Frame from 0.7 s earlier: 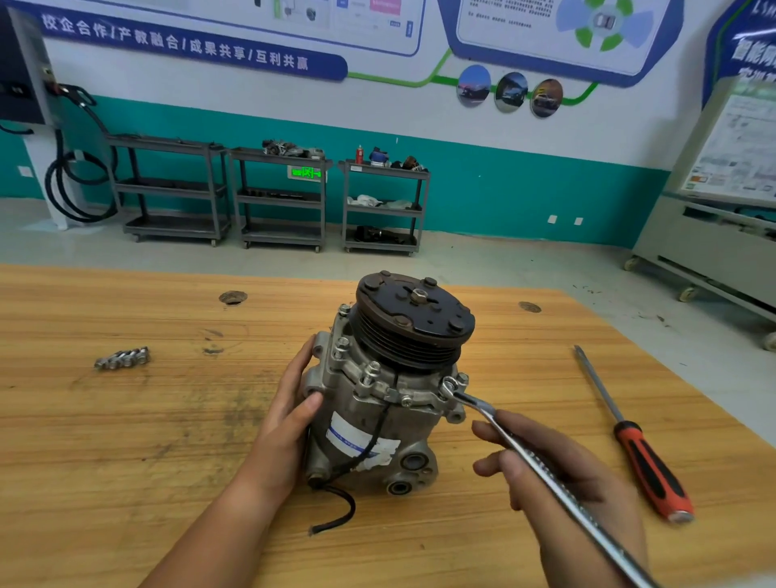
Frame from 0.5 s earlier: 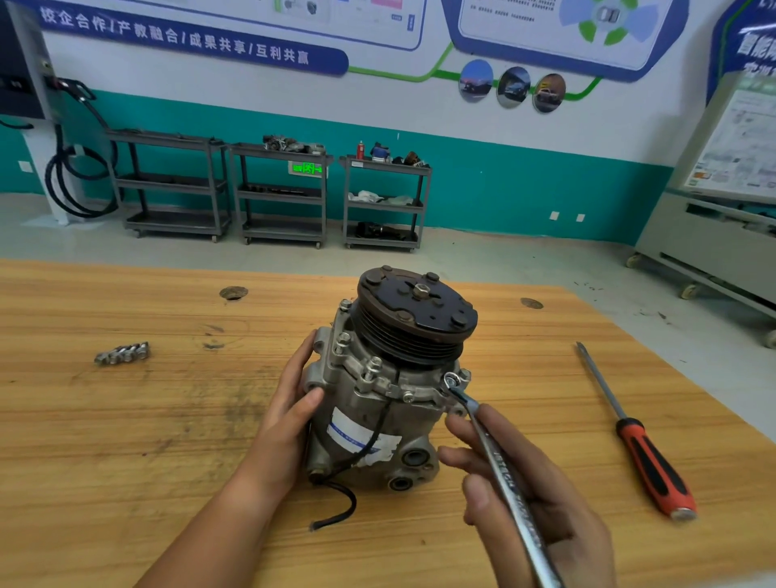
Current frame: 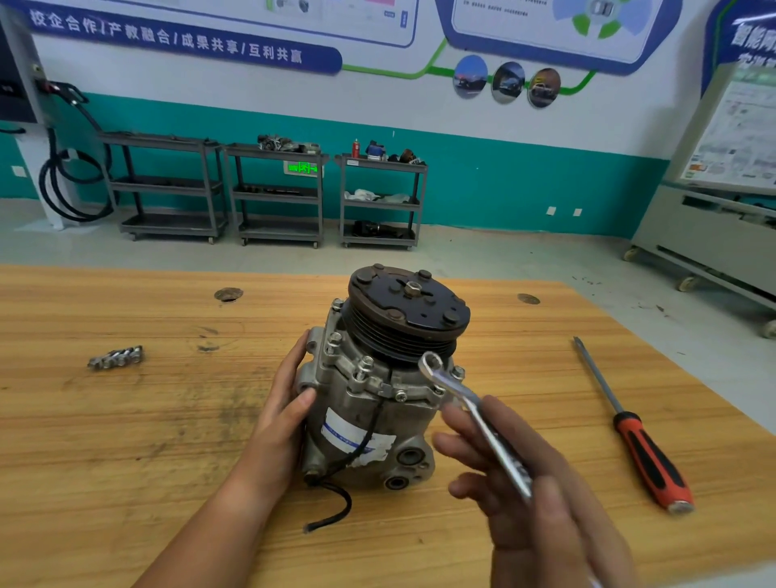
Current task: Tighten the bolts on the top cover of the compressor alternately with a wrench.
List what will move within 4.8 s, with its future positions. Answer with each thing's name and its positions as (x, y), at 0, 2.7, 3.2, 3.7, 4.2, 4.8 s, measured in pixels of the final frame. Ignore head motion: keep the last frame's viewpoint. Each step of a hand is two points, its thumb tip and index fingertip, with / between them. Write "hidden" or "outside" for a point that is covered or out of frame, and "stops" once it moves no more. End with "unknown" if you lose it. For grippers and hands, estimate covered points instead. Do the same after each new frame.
silver offset ring wrench: (533, 497) (608, 423) (535, 345) (518, 358) (521, 358) (505, 336)
right hand: (499, 493)/(486, 399) (612, 438)/(524, 400) (531, 337)/(497, 347) (508, 345)/(489, 356) (491, 344)/(460, 345) (486, 324)/(471, 337)

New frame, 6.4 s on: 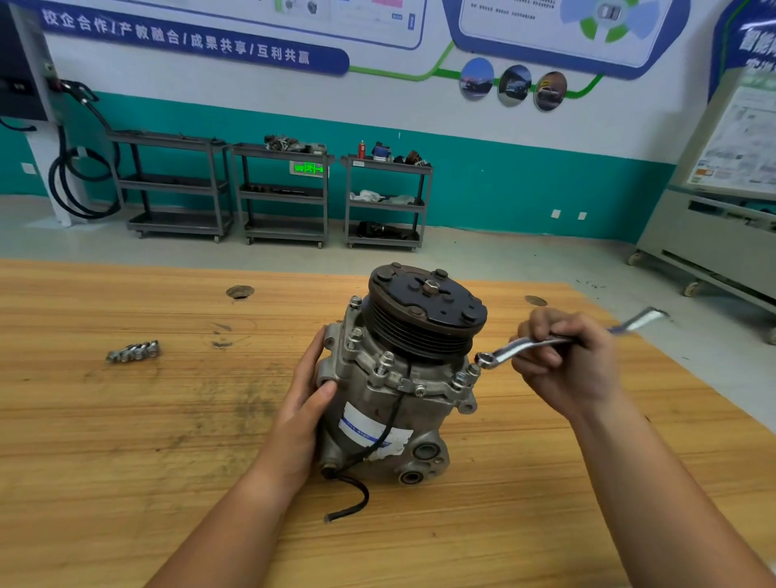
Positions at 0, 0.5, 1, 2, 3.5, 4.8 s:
silver offset ring wrench: (567, 338) (535, 327) (520, 340) (520, 462) (620, 413) (524, 331)
left hand: (348, 392)/(333, 328) (349, 393)/(336, 329) (346, 397)/(333, 332) (337, 386)/(335, 344) (332, 389)/(335, 344) (339, 395)/(333, 341)
right hand: (554, 330)/(542, 336) (521, 321)/(520, 331) (504, 338)/(502, 345) (423, 573)/(447, 384) (567, 388)/(546, 386) (500, 304)/(504, 332)

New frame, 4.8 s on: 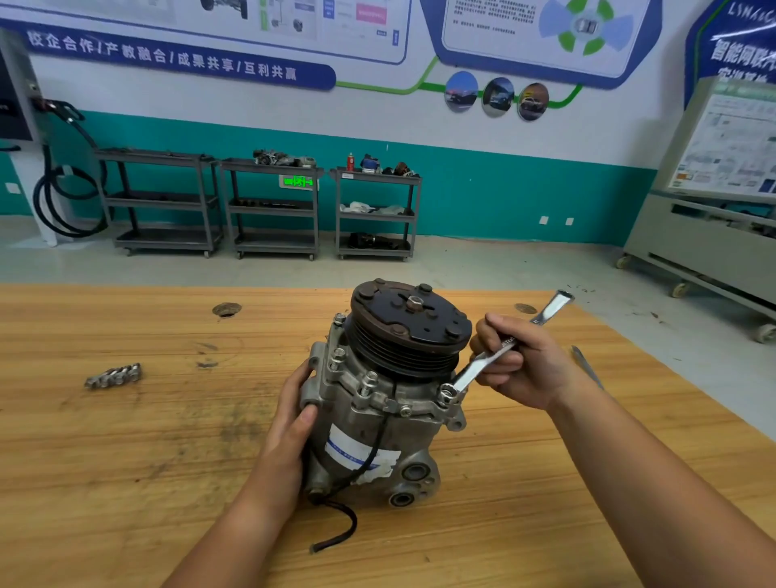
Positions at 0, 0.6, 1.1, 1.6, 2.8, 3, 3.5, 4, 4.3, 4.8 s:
silver offset ring wrench: (509, 344) (503, 345) (559, 385) (601, 462) (493, 339) (497, 345) (586, 455) (506, 528) (636, 483) (536, 352)
right hand: (484, 318)/(490, 346) (492, 300)/(499, 349) (555, 341)/(535, 387) (548, 464)/(527, 428) (459, 306)/(476, 343) (476, 316)/(482, 343) (539, 413)/(530, 439) outside/(448, 437) (628, 425)/(550, 421) (542, 299)/(510, 355)

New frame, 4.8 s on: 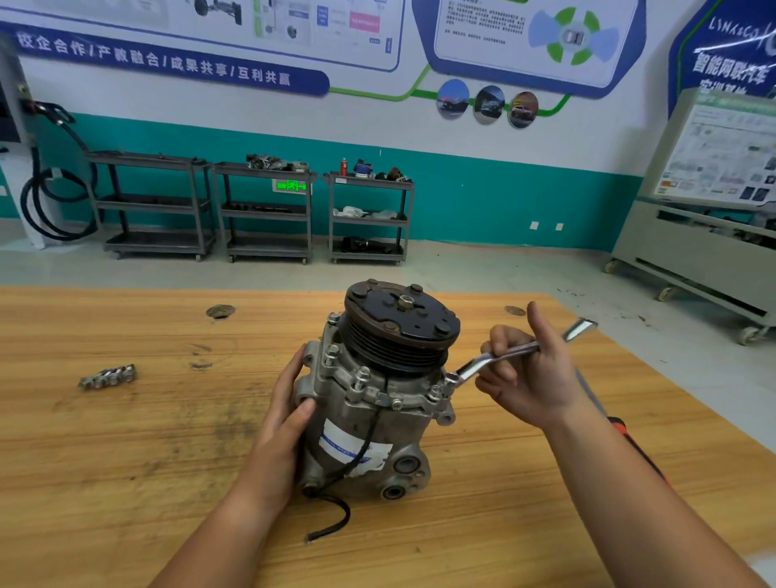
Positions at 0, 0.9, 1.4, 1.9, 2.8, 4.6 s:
silver offset ring wrench: (521, 349) (578, 447) (473, 513) (580, 380) (493, 341) (571, 481)
right hand: (527, 299)/(496, 352) (543, 381)/(488, 402) (372, 575)/(414, 403) (590, 368)/(563, 366) (486, 297)/(485, 340) (529, 448)/(498, 428)

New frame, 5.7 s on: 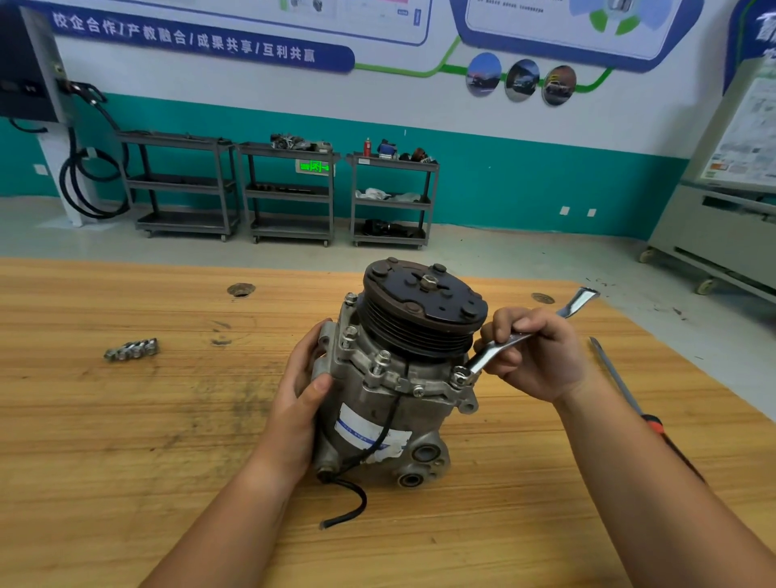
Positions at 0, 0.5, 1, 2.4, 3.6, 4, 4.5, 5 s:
silver offset ring wrench: (527, 333) (524, 339) (595, 412) (535, 344) (529, 503) (577, 370) (534, 339) (537, 339)
right hand: (515, 327)/(496, 339) (484, 327)/(472, 335) (543, 418)/(521, 389) (517, 312)/(505, 346) (467, 505)/(463, 386) (569, 332)/(545, 356) (510, 309)/(499, 341) (501, 316)/(503, 340)

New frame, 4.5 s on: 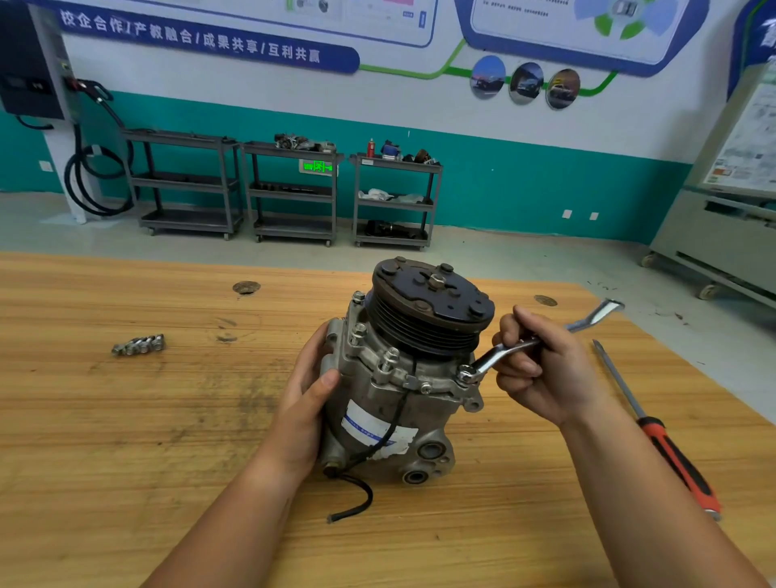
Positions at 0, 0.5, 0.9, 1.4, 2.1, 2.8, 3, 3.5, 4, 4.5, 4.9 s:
silver offset ring wrench: (541, 338) (544, 338) (584, 389) (534, 496) (643, 397) (529, 326) (525, 325) (546, 349) (612, 474) (509, 509) (629, 413)
right hand: (517, 308)/(506, 340) (508, 315)/(510, 338) (565, 345)/(530, 380) (436, 494)/(462, 389) (644, 379)/(578, 370) (475, 312)/(474, 330) (479, 296)/(494, 324) (522, 310)/(537, 351) (592, 396)/(535, 432) (402, 496)/(460, 435) (611, 421)/(562, 394)

